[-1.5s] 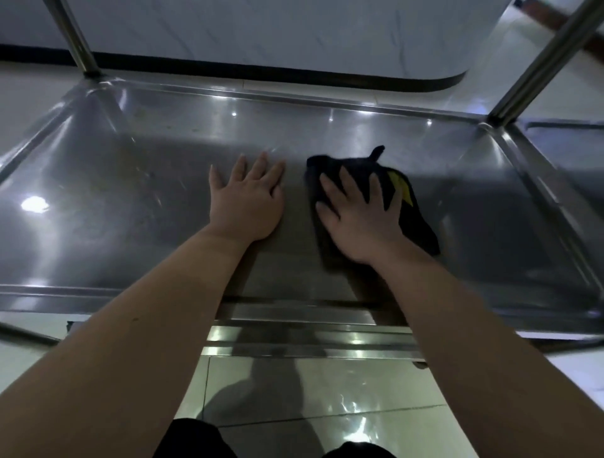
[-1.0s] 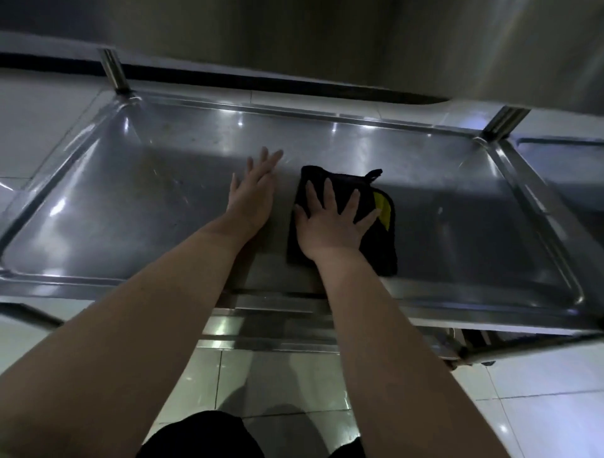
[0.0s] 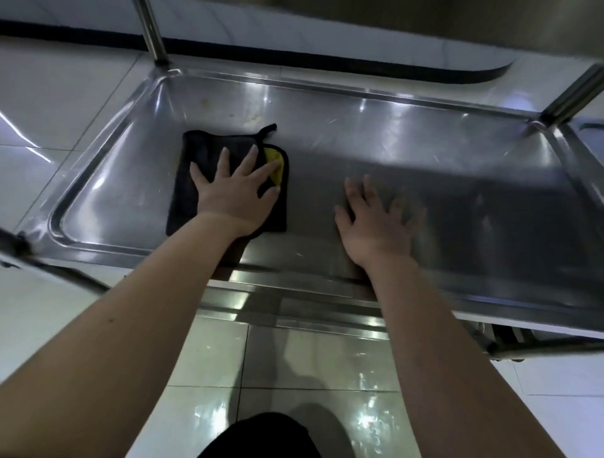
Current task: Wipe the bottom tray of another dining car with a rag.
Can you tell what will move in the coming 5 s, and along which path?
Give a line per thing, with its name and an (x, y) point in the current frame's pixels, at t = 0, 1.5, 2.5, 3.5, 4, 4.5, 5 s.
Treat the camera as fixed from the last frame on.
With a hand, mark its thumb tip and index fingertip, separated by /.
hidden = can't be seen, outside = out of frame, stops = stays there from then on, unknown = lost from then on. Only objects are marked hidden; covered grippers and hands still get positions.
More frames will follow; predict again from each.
dark gray and yellow rag: (229, 184) (131, 196) (277, 128) (258, 132) (323, 165) (390, 204) (433, 205)
left hand: (276, 185)/(275, 158) (187, 189)/(178, 158) (317, 140)/(320, 120) (296, 142)/(299, 118) (369, 181)/(368, 153) (350, 196)/(334, 174) (426, 177)/(422, 167)
right hand: (339, 204)/(351, 176) (326, 201)/(340, 175) (298, 183)/(318, 151) (325, 171)/(344, 148) (378, 138)/(380, 132) (365, 188)/(339, 162) (493, 174)/(476, 161)

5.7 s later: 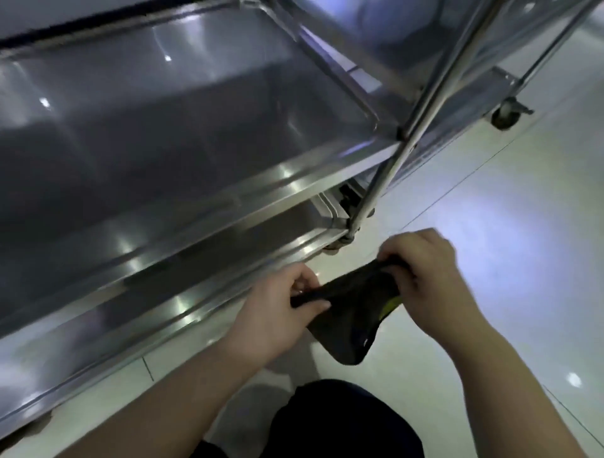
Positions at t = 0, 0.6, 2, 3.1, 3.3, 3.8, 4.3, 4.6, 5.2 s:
dark gray and yellow rag: (351, 308) (284, 231) (215, 212) (309, 205) (244, 243) (219, 249) (140, 274) (205, 259) (140, 287)
left hand: (331, 301)/(321, 289) (235, 260)/(232, 246) (176, 249)/(159, 231) (184, 244)/(171, 228) (181, 247)/(170, 228) (232, 250)/(220, 229) (156, 272)/(144, 251) (217, 265)/(212, 242) (156, 285)/(143, 264)
right hand: (394, 261)/(380, 258) (270, 243)/(265, 224) (189, 223)/(184, 204) (286, 210)/(291, 192) (217, 255)/(217, 231) (240, 245)/(233, 223) (235, 257)/(228, 236) (239, 253)/(230, 234) (197, 255)/(192, 235)

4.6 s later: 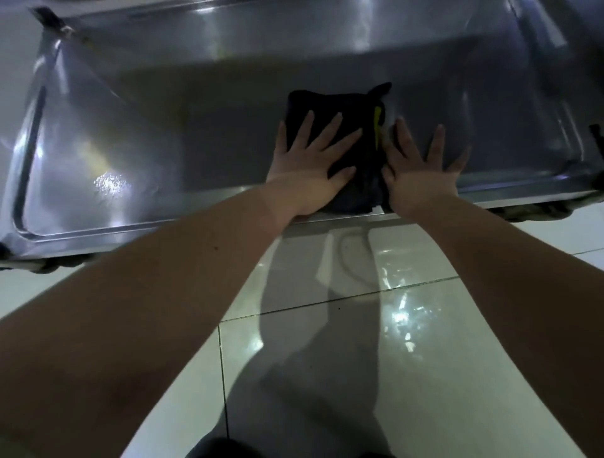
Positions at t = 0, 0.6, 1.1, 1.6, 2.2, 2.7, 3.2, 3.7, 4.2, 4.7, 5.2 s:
dark gray and yellow rag: (337, 151) (241, 153) (278, 94) (242, 96) (258, 116) (106, 135) (101, 146) (146, 164) (148, 149) (106, 104) (220, 161)
left hand: (352, 167)/(358, 129) (261, 159)/(254, 124) (302, 95)/(293, 65) (274, 105)/(261, 73) (295, 126)/(284, 91) (138, 136)/(117, 111) (142, 142)/(122, 117) (178, 182)/(164, 143) (186, 156)/(170, 122) (140, 108)/(120, 82) (257, 186)/(248, 143)
right hand: (385, 164)/(383, 130) (327, 141)/(329, 111) (325, 143)/(331, 114) (326, 141)/(330, 108) (327, 144)/(331, 110) (325, 140)/(329, 110) (258, 167)/(255, 132) (258, 168)/(256, 133) (260, 171)/(258, 134) (259, 167)/(258, 130) (277, 144)/(278, 110)

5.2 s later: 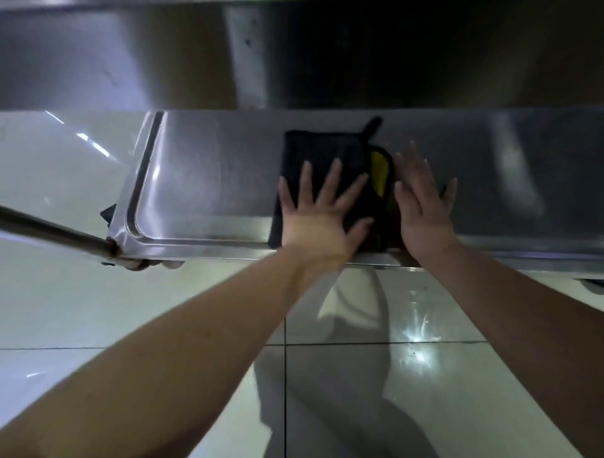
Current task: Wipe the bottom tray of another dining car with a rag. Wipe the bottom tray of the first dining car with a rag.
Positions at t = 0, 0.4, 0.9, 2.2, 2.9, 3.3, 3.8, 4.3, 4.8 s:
dark gray and yellow rag: (332, 189) (197, 197) (197, 212) hidden hidden hidden hidden hidden hidden
left hand: (368, 219)/(363, 175) (235, 214)/(215, 179) (183, 212)/(163, 211) unknown
right hand: (400, 181)/(401, 146) (378, 195)/(381, 165) (369, 198)/(365, 174) unknown

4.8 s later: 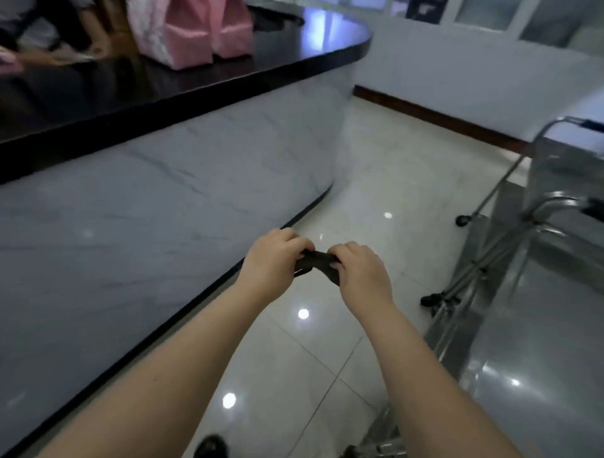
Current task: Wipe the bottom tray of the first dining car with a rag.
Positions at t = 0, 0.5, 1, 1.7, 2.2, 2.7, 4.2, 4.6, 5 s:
dark gray and yellow rag: (318, 263) (377, 235) (453, 237) (439, 317) (449, 394) (486, 407) (486, 383) (462, 436) (469, 378)
left hand: (298, 262)/(307, 253) (366, 220)/(377, 221) (449, 224)/(460, 229) (439, 305)/(442, 311) (497, 375)/(515, 386) (501, 374)/(518, 386) (497, 368)/(516, 379) (495, 371)/(513, 383) (493, 370)/(509, 381)
right hand: (337, 260)/(332, 257) (388, 243)/(387, 239) (459, 253)/(460, 246) (435, 327)/(446, 330) (459, 383)/(479, 404) (494, 384)/(512, 406) (496, 370)/(505, 377) (480, 426)/(499, 448) (482, 360)/(500, 374)

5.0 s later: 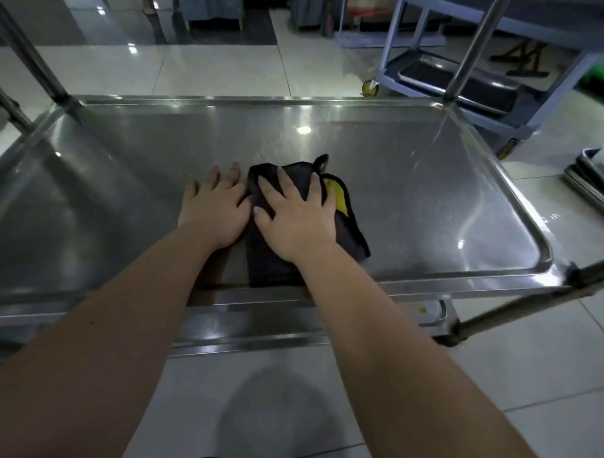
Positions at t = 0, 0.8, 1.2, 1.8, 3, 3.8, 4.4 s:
dark gray and yellow rag: (304, 222) (374, 222) (381, 227) (252, 204) (146, 232) (26, 230) (7, 244)
left hand: (250, 195)/(248, 174) (252, 193)/(255, 169) (252, 193)/(255, 172) (88, 193)/(98, 170) (106, 197)/(82, 155) (91, 223)/(81, 192) (79, 234)/(60, 202)
right hand: (253, 210)/(258, 179) (332, 207)/(338, 175) (342, 202)/(355, 175) (213, 183)/(232, 157) (196, 212)/(203, 184) (186, 218)/(195, 188) (190, 218)/(195, 188)

